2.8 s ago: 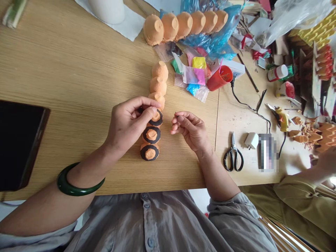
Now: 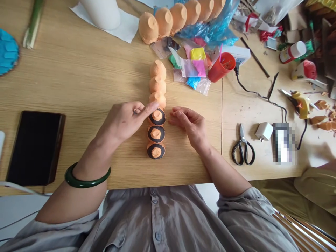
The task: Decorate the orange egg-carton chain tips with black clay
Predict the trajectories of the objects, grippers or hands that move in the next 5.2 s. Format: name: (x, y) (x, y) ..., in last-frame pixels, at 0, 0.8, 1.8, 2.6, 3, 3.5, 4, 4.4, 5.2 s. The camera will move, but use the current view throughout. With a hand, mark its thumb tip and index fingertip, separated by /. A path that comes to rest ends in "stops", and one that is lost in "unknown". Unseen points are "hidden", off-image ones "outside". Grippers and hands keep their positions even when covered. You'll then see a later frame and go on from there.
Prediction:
orange egg-carton chain with black clay tips: (158, 109) (163, 98) (151, 93) (154, 95) (154, 95) (152, 97) (148, 96) (148, 95) (145, 93)
left hand: (158, 103)/(138, 122) (176, 124)/(172, 118) (172, 110)/(165, 109) (173, 110)/(167, 110) (172, 111)/(165, 110) (172, 119)/(166, 112) (168, 112)/(162, 111) (172, 111)/(163, 113) (169, 107)/(161, 108)
right hand: (175, 108)/(174, 114) (185, 104)/(183, 111) (179, 112)/(179, 108) (174, 119)/(170, 119) (174, 119)/(168, 118) (171, 119)/(168, 121) (173, 116)/(173, 118) (171, 120)/(170, 117) (184, 111)/(177, 116)

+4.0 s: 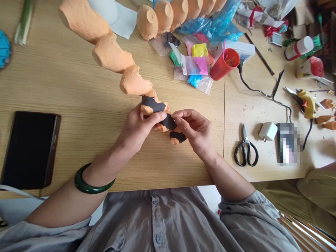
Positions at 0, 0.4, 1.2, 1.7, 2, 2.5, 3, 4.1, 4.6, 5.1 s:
orange egg-carton chain with black clay tips: (147, 95) (147, 95) (144, 93) (146, 93) (150, 96) (154, 96) (131, 80) (158, 99) (156, 96) (154, 95)
left hand: (168, 113)/(162, 112) (173, 112)/(163, 113) (169, 107)/(161, 108) (169, 108)/(162, 110) (166, 113)/(163, 115) (168, 109)/(160, 117) (149, 89)/(149, 103) (171, 113)/(163, 115) (167, 109)/(159, 120) (165, 105)/(160, 118)
right hand: (173, 117)/(173, 119) (171, 121)/(171, 118) (185, 111)/(177, 117) (181, 116)/(174, 114) (181, 116)/(174, 112) (179, 116)/(172, 115) (176, 116)/(172, 113) (169, 124)/(169, 104) (168, 128)/(170, 96) (169, 121)/(167, 102)

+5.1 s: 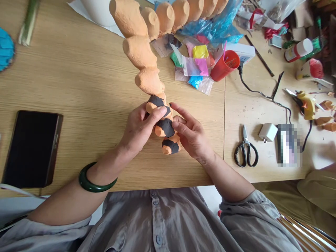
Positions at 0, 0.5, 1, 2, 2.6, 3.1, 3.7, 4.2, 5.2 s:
orange egg-carton chain with black clay tips: (155, 95) (156, 96) (162, 100) (157, 96) (148, 90) (161, 91) (143, 71) (140, 67) (144, 69)
left hand: (166, 106)/(161, 118) (164, 105)/(159, 119) (171, 116)/(158, 120) (167, 106)/(159, 119) (159, 99)/(158, 111) (177, 113)/(168, 109) (163, 106)/(153, 89) (165, 107)/(153, 86) (169, 117)/(155, 94)
right hand: (170, 121)/(168, 102) (166, 131)/(166, 98) (167, 125)/(166, 103) (166, 128)/(170, 95) (170, 121)/(170, 99) (173, 119)/(173, 98) (184, 114)/(172, 104) (180, 120)/(165, 116) (172, 114)/(168, 121)

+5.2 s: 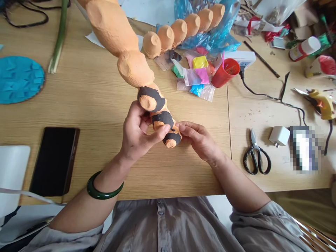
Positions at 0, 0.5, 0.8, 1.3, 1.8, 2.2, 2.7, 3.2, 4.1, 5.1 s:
orange egg-carton chain with black clay tips: (147, 87) (158, 94) (152, 90) (165, 95) (161, 104) stops
black clay lump: hidden hidden hidden hidden hidden (141, 112) (170, 130) (174, 128) (176, 130) (141, 123)
left hand: (172, 127)/(158, 106) (177, 135)/(161, 114) unknown
right hand: (174, 124)/(172, 130) (171, 135)/(176, 138) (175, 131)/(174, 134) (171, 140)/(173, 136) (171, 128)/(171, 122) (176, 127)/(172, 125) (173, 133)/(166, 126) (177, 131)/(175, 127) (175, 132)/(175, 131) (177, 121)/(179, 122)

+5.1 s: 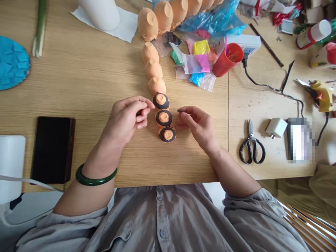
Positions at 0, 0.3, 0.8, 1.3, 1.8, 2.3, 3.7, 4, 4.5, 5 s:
orange egg-carton chain with black clay tips: (159, 94) (158, 92) (161, 83) (151, 81) (143, 62) (142, 60) (136, 73) (141, 79) (144, 75) (163, 82)
left hand: (154, 104)/(150, 112) (167, 113)/(150, 129) (173, 118)/(166, 123) (179, 111)/(173, 116) (176, 111)/(167, 107) (176, 112)/(166, 109) (172, 118)/(163, 107) (175, 123)/(169, 111) (171, 118)/(170, 107) (183, 123)/(182, 109)
right hand: (176, 111)/(178, 113) (175, 113)/(180, 113) (174, 116)/(181, 111) (177, 119)/(181, 108) (186, 118)/(176, 113) (188, 119)/(169, 112) (172, 119)/(170, 123) (170, 119)/(171, 123) (172, 113)/(173, 124) (167, 125)/(178, 128)

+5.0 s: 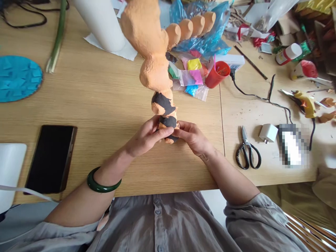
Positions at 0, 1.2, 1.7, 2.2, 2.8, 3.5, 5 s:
orange egg-carton chain with black clay tips: (161, 92) (161, 87) (172, 93) (154, 82) (151, 85) (154, 89) (150, 85)
left hand: (179, 129)/(178, 116) (178, 127)/(169, 125) (186, 135)/(175, 128) (173, 118)/(165, 123) (176, 129)/(170, 117) (173, 132)/(169, 120) (169, 130)/(165, 116)
right hand: (164, 130)/(175, 134) (167, 133)/(170, 136) (162, 136)/(166, 137) (171, 127)/(171, 131) (168, 126)/(175, 133) (168, 128)/(172, 134) (171, 125)/(171, 131)

